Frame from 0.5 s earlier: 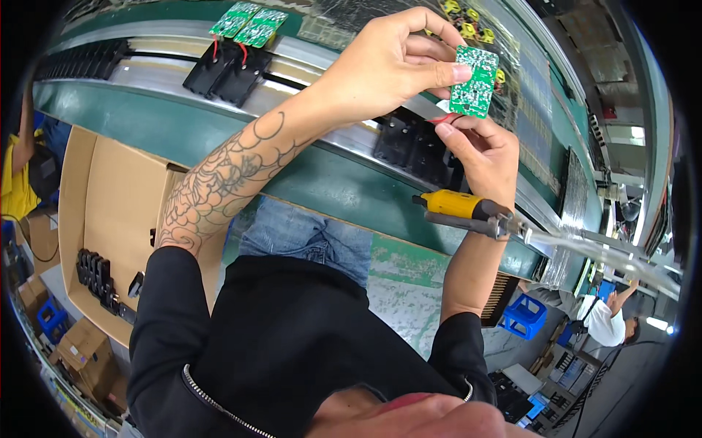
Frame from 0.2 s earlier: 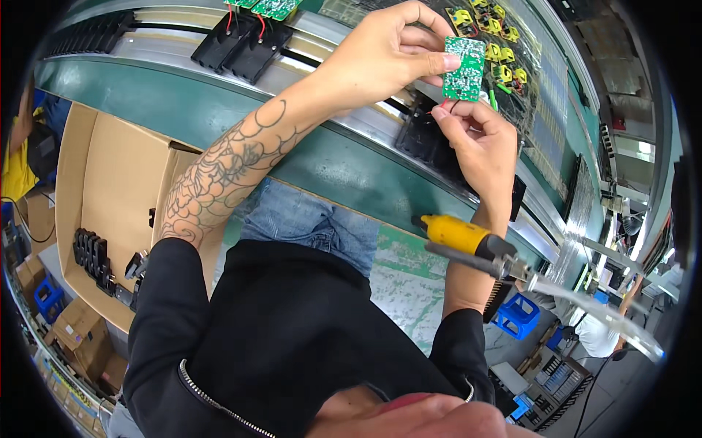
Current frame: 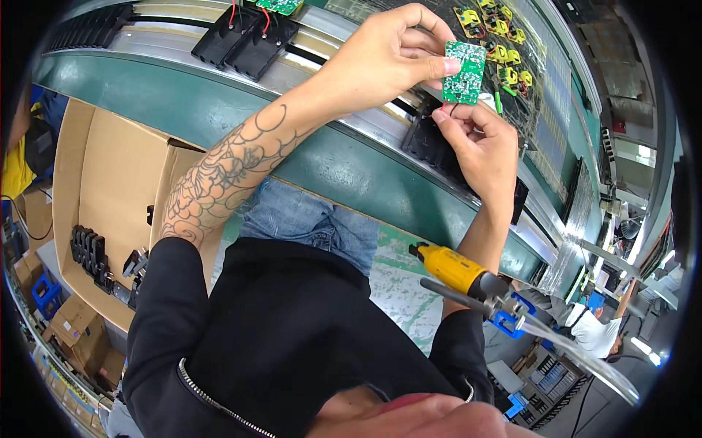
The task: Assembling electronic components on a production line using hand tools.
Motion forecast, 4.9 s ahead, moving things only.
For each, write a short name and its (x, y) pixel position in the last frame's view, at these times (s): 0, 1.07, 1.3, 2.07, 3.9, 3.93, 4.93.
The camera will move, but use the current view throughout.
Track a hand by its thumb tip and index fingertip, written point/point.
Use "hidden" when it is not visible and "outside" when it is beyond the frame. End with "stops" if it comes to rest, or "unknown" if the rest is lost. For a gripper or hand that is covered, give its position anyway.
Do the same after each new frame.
green circuit board with red and black wires: (463, 73) (440, 68) (445, 71) (442, 71) (443, 69) (443, 69) (474, 86)
yellow pneumatic hand tool: (461, 273) (461, 273) (468, 257) (505, 140) (513, 167) (510, 172) (479, 297)
left hand: (459, 71)/(454, 49) (432, 73)/(441, 41) (429, 73)/(442, 39) (426, 78)/(436, 44) (434, 72)/(441, 42) (434, 72)/(440, 42) (453, 82)/(479, 62)
right hand: (440, 119)/(445, 125) (476, 121)/(479, 107) (484, 272)/(497, 234) (479, 129)/(527, 106) (495, 160)/(539, 125) (494, 172)/(540, 132) (456, 123)/(465, 125)

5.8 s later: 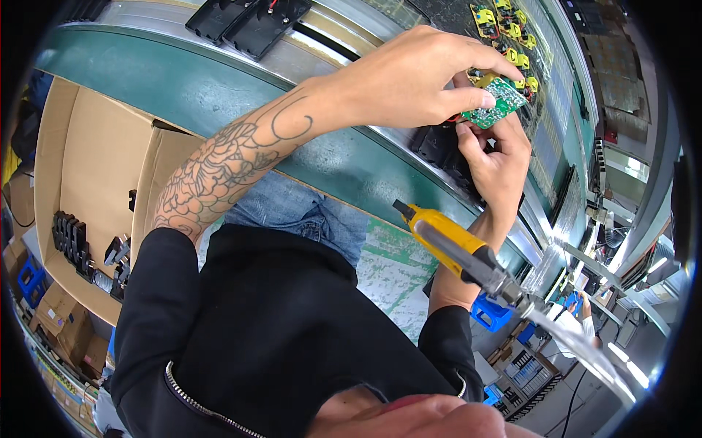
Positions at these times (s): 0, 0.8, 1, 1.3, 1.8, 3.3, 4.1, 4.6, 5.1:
green circuit board with red and black wires: (493, 103) (481, 85) (483, 87) (485, 93) (492, 98) (490, 98) (397, 28) outside outside
yellow pneumatic hand tool: (450, 244) (462, 282) (467, 258) (527, 171) (512, 156) (511, 152) (434, 333) stops
black plastic housing: (430, 141) (430, 141) (430, 141) (430, 141) (430, 141) (430, 141) (355, 43) (277, 27) (277, 27)
row of black plastic housings: (465, 172) (465, 172) (465, 172) (465, 172) (465, 172) (465, 172) (482, 176) (473, 167) (480, 173)
green circuit board with yellow components: (486, 62) (486, 62) (486, 62) (486, 62) (486, 62) (486, 62) (486, 62) (502, 66) (539, 98)
left hand: (478, 94)/(509, 78) (465, 84)/(483, 59) (465, 86)/(487, 60) (464, 90)/(489, 66) (465, 95)/(486, 71) (462, 95)/(479, 72) (345, 105)/(361, 84) (499, 79)/(495, 56) (529, 106)/(542, 85)
right hand: (461, 130)/(468, 117) (470, 316)/(473, 295) (459, 282)/(492, 239) (544, 182)/(565, 146) (516, 152)/(545, 130) (523, 162)/(550, 140) (517, 222)/(516, 210) (505, 223)/(506, 209) (528, 228)/(532, 217)

